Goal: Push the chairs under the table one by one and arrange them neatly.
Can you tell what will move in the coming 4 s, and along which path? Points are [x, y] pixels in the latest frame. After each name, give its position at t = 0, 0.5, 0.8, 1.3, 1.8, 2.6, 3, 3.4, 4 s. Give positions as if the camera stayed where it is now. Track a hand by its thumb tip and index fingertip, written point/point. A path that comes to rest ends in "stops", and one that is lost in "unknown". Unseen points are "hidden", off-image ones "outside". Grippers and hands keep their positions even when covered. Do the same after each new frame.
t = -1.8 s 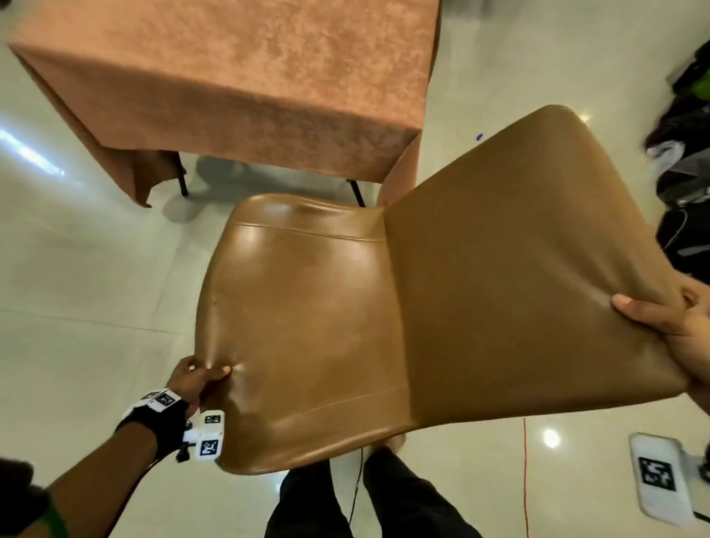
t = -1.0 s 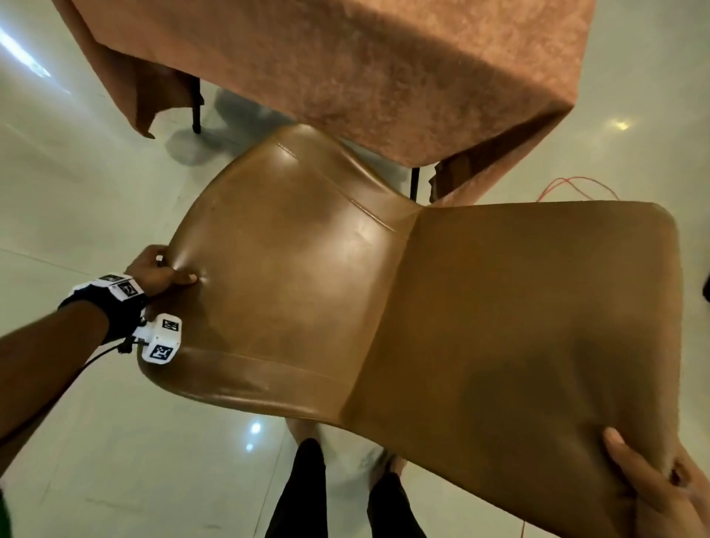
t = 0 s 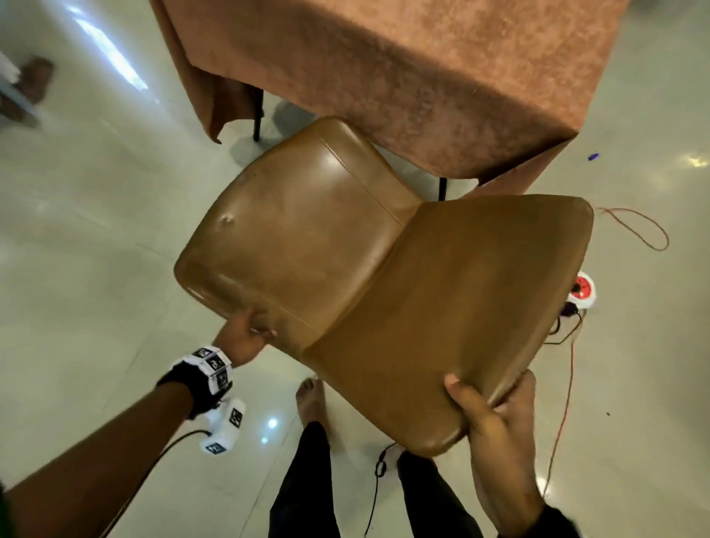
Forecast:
brown leather chair: [372, 277] [368, 275] [351, 255] [344, 238] [339, 262] [293, 240] [273, 183] [273, 158] [272, 157]
left hand: [270, 335]/[264, 315] [387, 427]/[321, 377] [399, 414]/[353, 356] [413, 324]/[412, 286] [300, 386]/[308, 354] [134, 294]/[63, 227] [120, 172]/[41, 104] [127, 133]/[54, 66] [121, 134]/[71, 120]
right hand: [449, 377]/[488, 344] [452, 352]/[506, 287] [502, 289]/[496, 217] [502, 246]/[457, 241] [436, 337]/[439, 320] [291, 354]/[301, 315] [217, 257]/[240, 219] [225, 212]/[259, 202] [239, 219]/[251, 196]

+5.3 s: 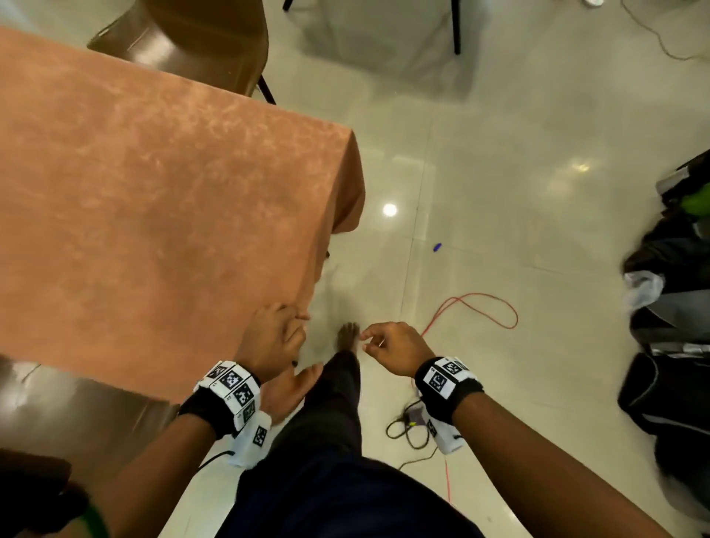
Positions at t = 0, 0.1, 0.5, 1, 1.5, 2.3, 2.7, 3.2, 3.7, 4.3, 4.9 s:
brown leather chair: [194, 39] [194, 39] [194, 39] [194, 39] [194, 39] [214, 30] [211, 26] [233, 48] [231, 50] [226, 53] [224, 53]
left hand: [301, 328]/[305, 326] [310, 281]/[314, 282] [322, 144]/[314, 155] [319, 60]/[316, 74] [256, 13]/[254, 16] [238, 128]/[239, 143] [248, 131]/[248, 143] [273, 160]/[271, 175] [267, 162]/[278, 175] [265, 173]/[275, 184] [267, 190]/[278, 200]
right hand: [367, 348]/[361, 342] [387, 314]/[381, 311] [412, 165]/[405, 170] [365, 34]/[359, 39] outside outside outside outside outside outside outside

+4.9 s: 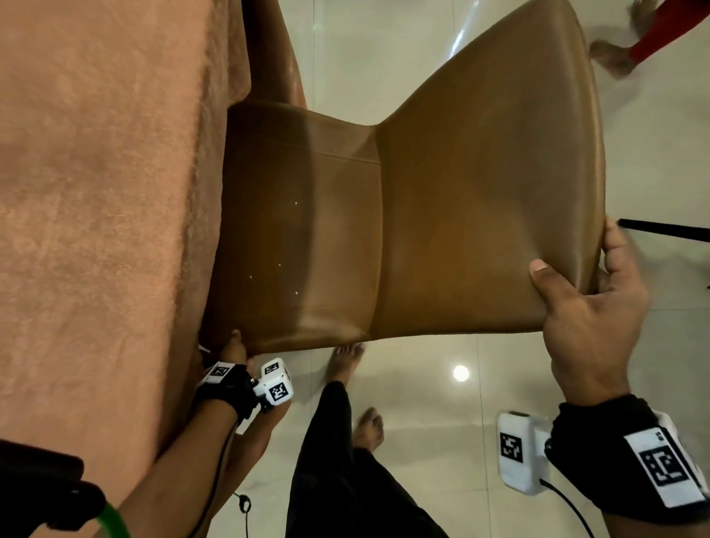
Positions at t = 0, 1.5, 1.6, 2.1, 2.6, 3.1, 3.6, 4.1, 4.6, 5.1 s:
brown leather chair: [386, 227] [329, 284] stops
left hand: [237, 331]/[243, 342] outside outside outside outside outside outside outside outside outside
right hand: [538, 262]/[601, 213] [235, 471]/[230, 453] [112, 537]/[106, 511] outside outside outside outside outside outside outside

